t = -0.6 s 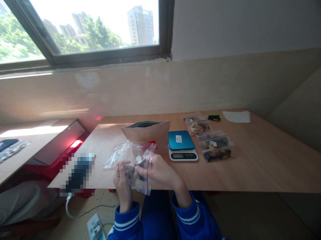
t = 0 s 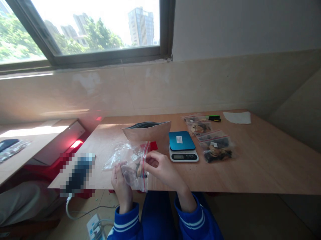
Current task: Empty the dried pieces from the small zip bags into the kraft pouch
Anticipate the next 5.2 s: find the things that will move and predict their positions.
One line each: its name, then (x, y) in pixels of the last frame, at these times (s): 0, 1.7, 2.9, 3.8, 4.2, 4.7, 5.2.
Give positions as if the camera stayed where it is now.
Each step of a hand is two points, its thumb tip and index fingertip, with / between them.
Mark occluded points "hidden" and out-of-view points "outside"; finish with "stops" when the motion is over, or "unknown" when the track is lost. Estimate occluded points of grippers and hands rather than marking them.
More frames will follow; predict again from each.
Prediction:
clear zip bag with red seal: (135, 169) (130, 172) (127, 170) (119, 153) (120, 157) (123, 159) (123, 159)
clear zip bag with red seal: (218, 151) (218, 151) (218, 151) (218, 151) (224, 148) (225, 152) (169, 171)
left hand: (118, 165)/(125, 163) (114, 165)/(121, 166) (107, 165)/(114, 166) (117, 159)/(115, 153) (124, 160)/(124, 156) (169, 174)/(174, 181) (157, 164)/(164, 172)
right hand: (140, 163)/(140, 162) (154, 140)/(147, 143) (153, 175)/(147, 168) (193, 143)/(193, 139) (210, 154)/(215, 146) (220, 156)/(218, 151) (174, 176)/(168, 178)

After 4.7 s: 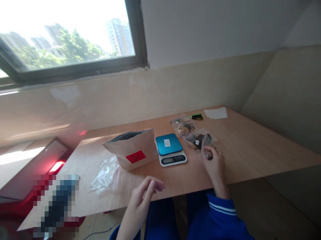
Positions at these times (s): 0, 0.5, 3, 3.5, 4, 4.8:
clear zip bag with red seal: (208, 148) (153, 181) hidden (150, 186) (147, 185) (141, 184)
handful of dried pieces: hidden hidden (144, 177) (145, 180) (147, 179) (125, 135)
left hand: (155, 183)/(162, 189) (142, 174)/(152, 181) unknown
right hand: (205, 153)/(203, 149) (160, 185)/(155, 188) (143, 188)/(139, 164) (146, 192)/(142, 179) (145, 185)/(142, 178) (122, 137)/(120, 133)

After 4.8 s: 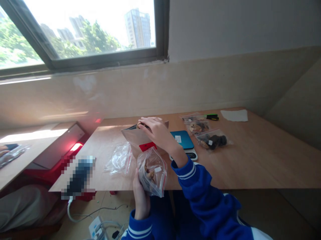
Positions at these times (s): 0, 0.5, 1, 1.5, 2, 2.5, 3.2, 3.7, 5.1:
clear zip bag with red seal: (152, 172) (151, 172) (151, 171) (150, 172) (150, 175) (152, 177) (152, 178) (147, 175) (145, 177)
handful of dried pieces: hidden hidden hidden hidden hidden (153, 175) (152, 176) (148, 166) hidden
right hand: (139, 126)/(137, 122) (149, 129)/(143, 125) (150, 125)/(148, 122) (155, 129)/(149, 127) (150, 179)/(141, 177) (151, 177)/(147, 178) (151, 184)/(144, 181) (152, 164)/(148, 165) (148, 192)/(138, 178)

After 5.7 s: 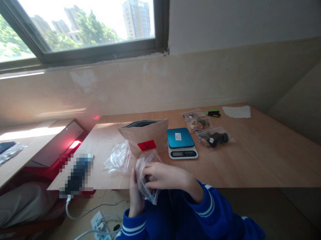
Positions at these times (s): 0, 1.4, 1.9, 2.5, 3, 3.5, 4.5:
clear zip bag with red seal: (148, 175) (147, 176) (144, 175) (131, 180) (119, 183) (118, 185) (137, 178)
handful of dried pieces: (147, 177) (151, 118) (146, 118) hidden hidden hidden hidden
right hand: (146, 187)/(143, 185) (149, 124)/(147, 114) (140, 124)/(136, 113) (146, 122)/(138, 120) (140, 157)/(135, 160) (133, 166)/(131, 168) (134, 199)/(125, 186)

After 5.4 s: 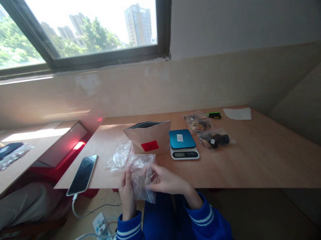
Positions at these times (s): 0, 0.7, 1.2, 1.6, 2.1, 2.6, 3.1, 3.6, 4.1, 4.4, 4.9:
clear zip bag with red seal: (142, 177) (119, 158) stops
clear zip bag with red seal: (216, 139) (216, 139) (217, 138) (219, 140) (174, 178) (167, 170) (163, 162) (169, 162) (189, 160) (183, 159) (178, 161)
left hand: (129, 169)/(130, 165) (106, 151)/(106, 148) (132, 156)/(128, 150) (128, 160)/(131, 160) (163, 165)/(169, 172) (169, 168)/(167, 175) (171, 162)/(168, 174) (177, 166)/(171, 178) (172, 164)/(172, 158) (170, 160)/(170, 155) (167, 165)/(167, 156)
right hand: (147, 190)/(144, 177) (149, 126)/(139, 126) (203, 145)/(203, 137) (217, 145)/(214, 144) (182, 175)/(178, 186) (176, 177)/(173, 174) (169, 171)/(168, 170) (181, 159)/(182, 164) (201, 149)/(197, 155) (197, 156)/(197, 150) (175, 168)/(174, 154)

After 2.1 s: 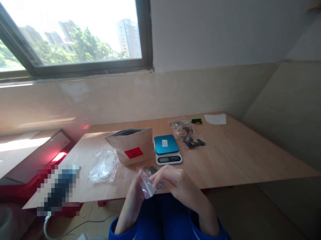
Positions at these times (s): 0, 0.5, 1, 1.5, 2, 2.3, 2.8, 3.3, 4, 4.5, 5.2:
clear zip bag with red seal: (150, 181) (144, 175) (143, 168) (149, 167) (167, 164) (162, 164) (158, 165) (158, 167) (156, 170) (152, 171) (145, 171)
handful of dried pieces: hidden hidden hidden hidden hidden hidden (160, 169) (159, 171) (159, 167) (161, 164) (129, 130)
left hand: (143, 170)/(151, 177) (149, 172)/(148, 180) (152, 167)/(150, 179) (158, 170)/(153, 183) (153, 169)/(155, 163) (153, 165)/(154, 160) (149, 170)/(150, 161) (147, 169)/(150, 167) (143, 168)/(150, 166) (141, 172)/(148, 167) (133, 174)/(137, 167)
right hand: (159, 179)/(155, 189) (155, 180)/(152, 178) (150, 176)/(149, 174) (162, 163)/(163, 168) (177, 153)/(176, 158) (174, 159)/(175, 154) (156, 172)/(157, 159) (154, 176)/(154, 169) (158, 165)/(162, 163) (160, 163)/(166, 160) (128, 132)/(120, 132)

